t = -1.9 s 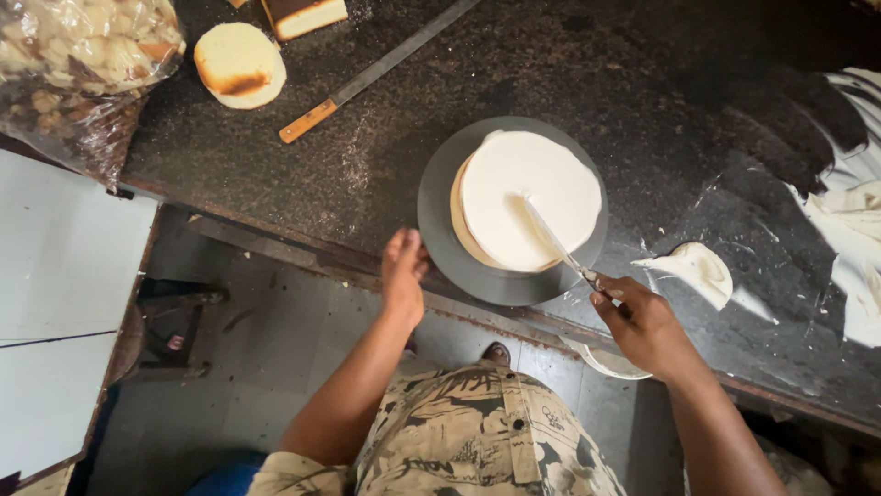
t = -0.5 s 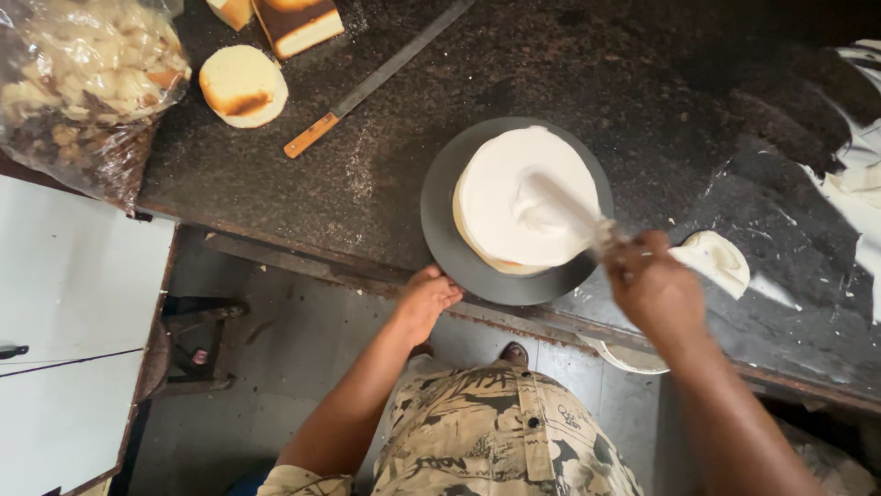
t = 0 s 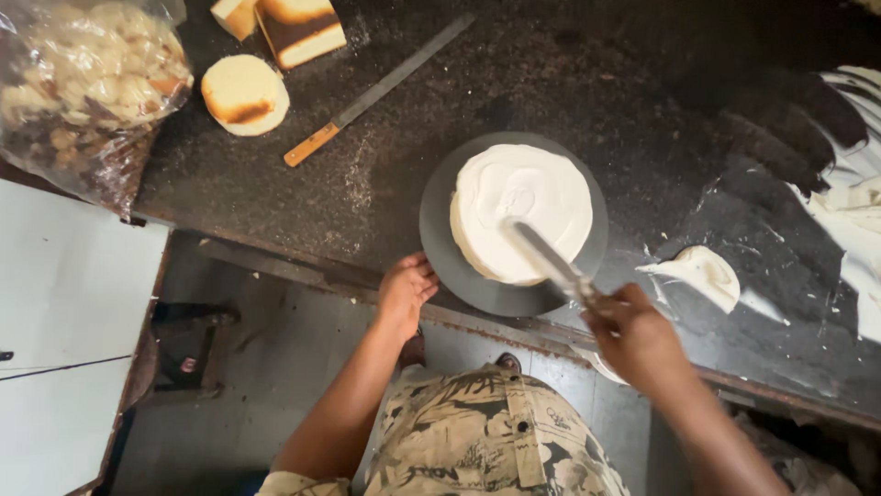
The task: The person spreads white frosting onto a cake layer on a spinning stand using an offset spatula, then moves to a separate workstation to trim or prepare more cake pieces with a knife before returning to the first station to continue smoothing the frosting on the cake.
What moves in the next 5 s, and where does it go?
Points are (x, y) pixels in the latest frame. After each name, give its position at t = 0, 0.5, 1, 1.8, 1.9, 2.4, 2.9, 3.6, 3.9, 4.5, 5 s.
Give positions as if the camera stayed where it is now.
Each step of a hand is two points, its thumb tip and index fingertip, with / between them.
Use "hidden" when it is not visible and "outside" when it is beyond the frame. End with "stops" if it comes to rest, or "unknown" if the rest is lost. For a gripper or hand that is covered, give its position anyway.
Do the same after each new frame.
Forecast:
metal icing spatula with black handle: (570, 280) (598, 264) (564, 268) (598, 271) (567, 288) (570, 276) (574, 277) (577, 275) (576, 275) (551, 315) (638, 331)
left hand: (424, 274)/(430, 257) (415, 224)/(429, 219) (441, 148)/(439, 155) (472, 133)/(451, 136) (476, 135)/(452, 136) (511, 370)/(510, 362) (435, 274)/(431, 281) (456, 303)/(463, 308) (458, 298)/(462, 304) (436, 280)/(434, 259) (439, 260)/(445, 271)
right hand: (584, 317)/(585, 306) (608, 299)/(613, 279) (582, 304)/(581, 299) (609, 310)/(613, 305) (589, 333)/(590, 316) (598, 314)/(597, 299) (603, 311)/(600, 299) (606, 309)/(603, 295) (602, 307)/(599, 291) (597, 348)/(582, 339) (646, 356)/(659, 356)

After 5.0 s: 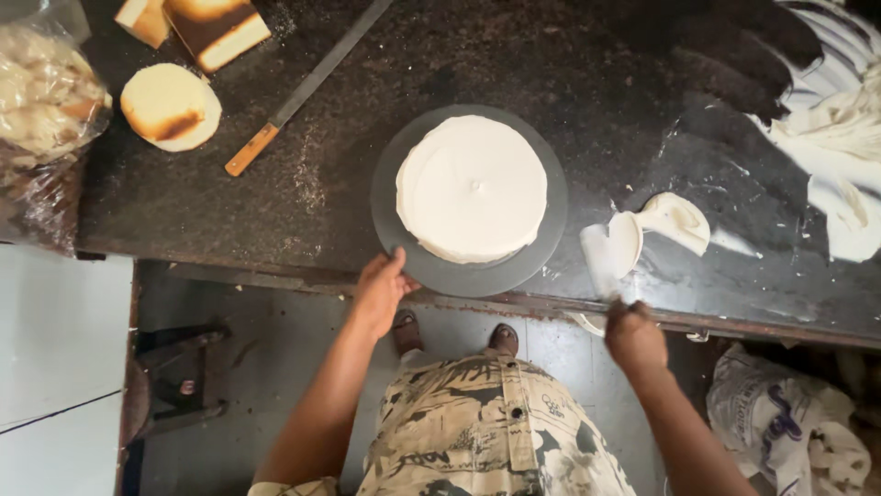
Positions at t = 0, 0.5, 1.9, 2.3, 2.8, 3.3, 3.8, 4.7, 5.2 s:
metal icing spatula with black handle: (610, 282) (589, 291) (626, 273) (714, 301) (670, 286) (634, 277) (488, 236) (367, 231) (356, 180)
round gray cake turntable: (469, 200) (466, 199) (462, 200) (462, 200) (466, 199) (465, 199) (463, 198) (485, 194) (487, 197)
round white-frosted cake: (472, 189) (467, 188) (464, 189) (464, 189) (465, 189) (468, 186) (473, 184) (484, 182) (491, 192)
left hand: (396, 246)/(405, 257) (395, 257)/(397, 264) (358, 238)/(385, 233) (367, 245)/(360, 239) (389, 249)/(361, 240) (392, 263)/(371, 249) (399, 258)/(393, 242) (418, 260)/(423, 244) (427, 266)/(434, 257)
right hand: (620, 306)/(634, 303) (597, 324)/(604, 311) (636, 292)/(655, 295) (702, 329)/(699, 322) (672, 308)/(674, 296) (651, 311)/(635, 304) (525, 265)/(526, 252) (403, 214)/(403, 208) (404, 178)/(397, 167)

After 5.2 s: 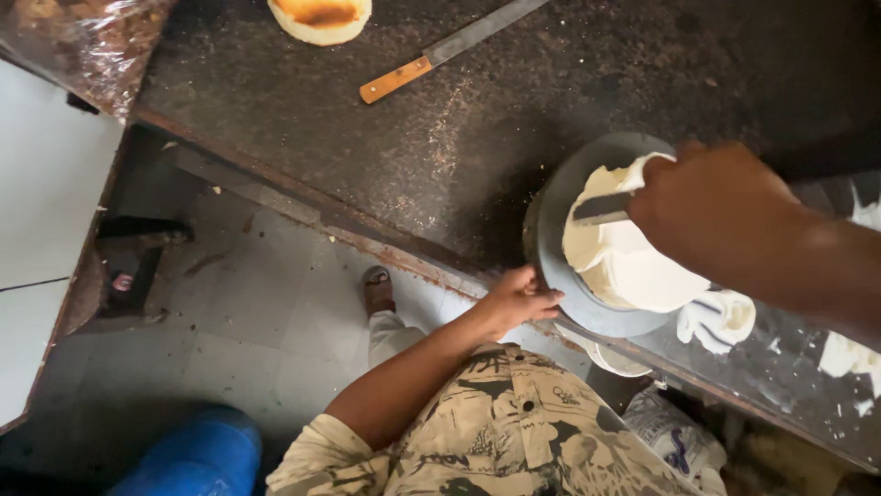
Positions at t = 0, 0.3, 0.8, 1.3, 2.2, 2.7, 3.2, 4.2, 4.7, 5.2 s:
metal icing spatula with black handle: (614, 207) (618, 206) (618, 205) (707, 100) (643, 332) (668, 332) (675, 339) (771, 401) (712, 390) (693, 366)
round gray cake turntable: (625, 234) (622, 234) (621, 234) (615, 232) (594, 224) (592, 217) (592, 217) (592, 217) (591, 218) (585, 213)
round white-frosted cake: (639, 234) (636, 233) (637, 233) (642, 229) (616, 215) (616, 210) (616, 210) (616, 210) (611, 213) (603, 207)
left hand: (560, 287)/(556, 275) (557, 286)/(553, 275) (565, 298)/(562, 288) (553, 284)/(553, 270) (535, 242)/(537, 228) (520, 244)/(503, 225) (518, 241)/(506, 226) (518, 251)/(509, 235) (517, 249)/(512, 231) (512, 249)/(496, 229)
right hand: (701, 241)/(689, 222) (699, 232)/(692, 212) (697, 227)/(692, 218) (784, 132)/(768, 105) (650, 361)/(657, 337) (681, 370)/(676, 359) (670, 366)/(672, 356) (738, 432)/(758, 403) (709, 418)/(712, 408) (710, 384)/(701, 373)

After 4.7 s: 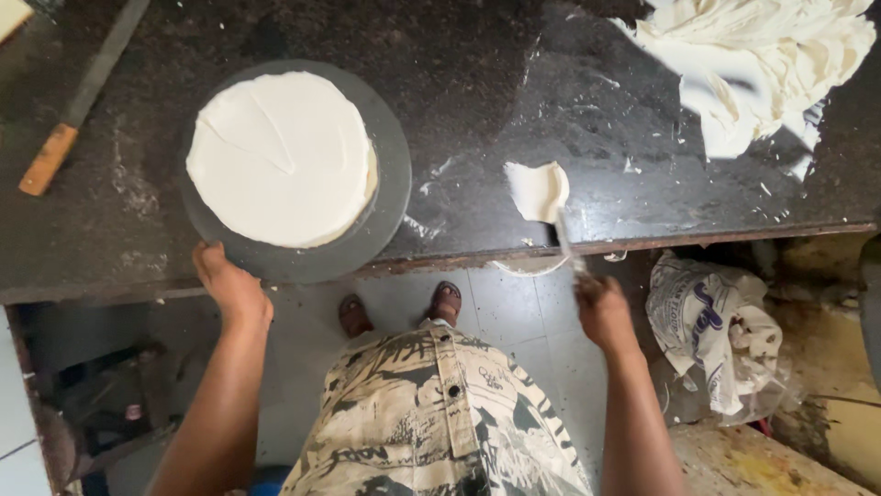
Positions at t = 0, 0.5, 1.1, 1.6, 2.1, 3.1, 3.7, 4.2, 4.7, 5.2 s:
metal icing spatula with black handle: (571, 256) (538, 244) (301, 210) (174, 198) (87, 175) (119, 162) outside (557, 271) (579, 211) (606, 232)
round gray cake turntable: (296, 171) (297, 168) (314, 168) (332, 163) (337, 160) (318, 163) (303, 165) (293, 168) (298, 161) (299, 168)
round white-frosted cake: (282, 160) (284, 156) (312, 153) (327, 150) (330, 158) (311, 158) (298, 154) (294, 155) (291, 150) (286, 158)
left hand: (213, 247)/(217, 230) (220, 248)/(215, 234) (267, 261)/(270, 248) (282, 261)/(294, 242) (275, 247)/(289, 235) (269, 252)/(289, 237) (271, 262)/(291, 242) (239, 240)/(245, 224) (274, 263)/(269, 252) (287, 268)/(277, 264)
right hand: (579, 287)/(580, 275) (559, 253)/(552, 245) (342, 245)/(348, 227) (196, 212)/(188, 187) (99, 181)/(102, 163) (117, 148)/(146, 147) (297, 68)/(317, 59) (567, 271)/(550, 288) (570, 240)/(573, 240) (612, 265)/(622, 247)

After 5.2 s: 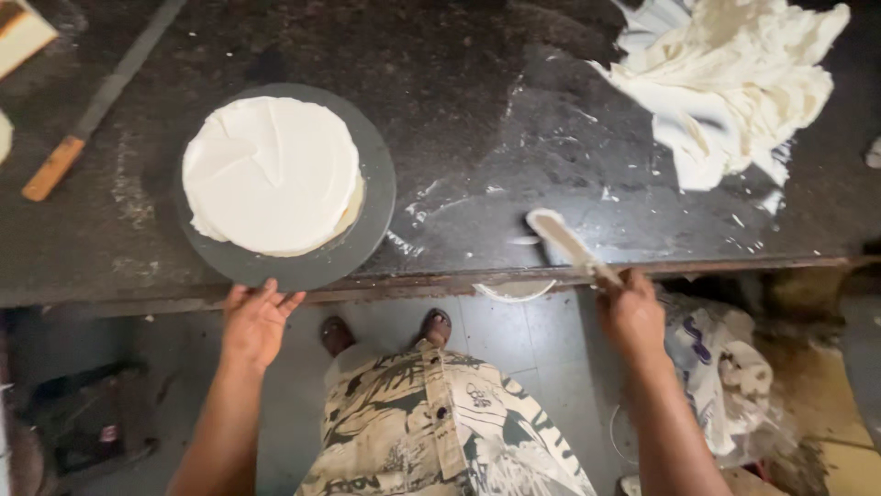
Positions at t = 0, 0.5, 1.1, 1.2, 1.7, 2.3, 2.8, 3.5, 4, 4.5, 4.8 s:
metal icing spatula with black handle: (585, 259) (598, 272) (557, 253) (526, 246) (520, 272) (485, 269) (267, 227) (100, 209) (117, 181) (98, 160) (86, 157)
round gray cake turntable: (286, 187) (286, 187) (286, 187) (286, 187) (284, 187) (294, 191) (302, 185) (314, 183) (317, 184) (323, 180) (309, 176)
round white-frosted cake: (273, 176) (273, 176) (273, 176) (273, 176) (273, 174) (284, 172) (295, 171) (305, 180) (309, 180) (316, 174) (303, 169)
left hand: (270, 284)/(260, 280) (284, 289)/(278, 280) (288, 287)/(284, 285) (292, 287)/(288, 285) (289, 283)/(285, 283) (273, 279)/(268, 276) (255, 267)/(260, 252) (267, 263)/(286, 247) (270, 265)/(287, 251) (275, 268)/(290, 247) (263, 265)/(277, 245)
right hand: (592, 291)/(602, 274) (587, 297)/(598, 268) (564, 279)/(564, 271) (538, 270)/(542, 266) (550, 297)/(548, 298) (505, 294)/(491, 286) (292, 258)/(300, 237) (99, 186)/(113, 176) (117, 161)/(133, 154) (112, 162)/(123, 157) (103, 163)/(113, 152)

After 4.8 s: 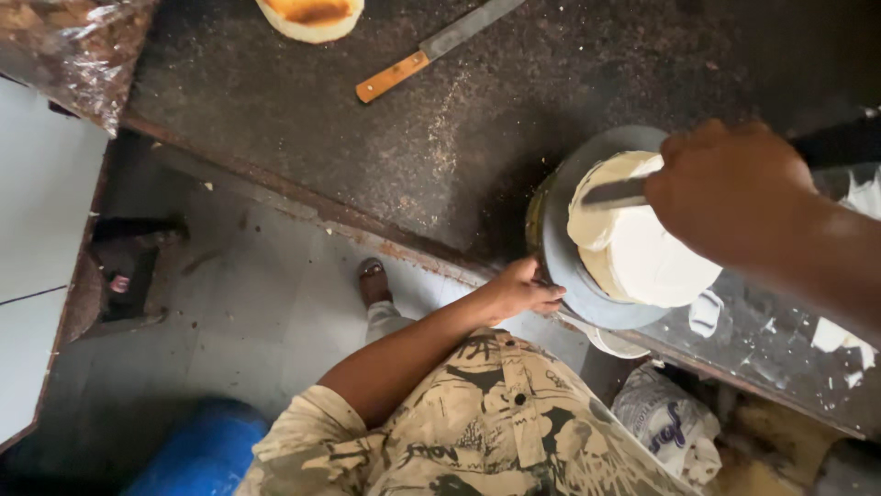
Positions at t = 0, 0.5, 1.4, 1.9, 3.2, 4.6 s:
metal icing spatula with black handle: (629, 192) (736, 99) (619, 334) (828, 366) outside (762, 336)
round gray cake turntable: (624, 227) (625, 236) (605, 233) (610, 240) stops
round white-frosted cake: (643, 229) (649, 236) (616, 223) (608, 226) stops
left hand: (560, 289)/(562, 270) (566, 313)/(567, 302) (526, 288)/(519, 280) (577, 328)/(570, 326) (710, 343)/(684, 314) (699, 337)/(683, 317)
right hand: (705, 236)/(693, 219) (723, 203)/(722, 195) (633, 359)/(635, 347) (799, 374)/(805, 376) outside (761, 360)/(758, 349)

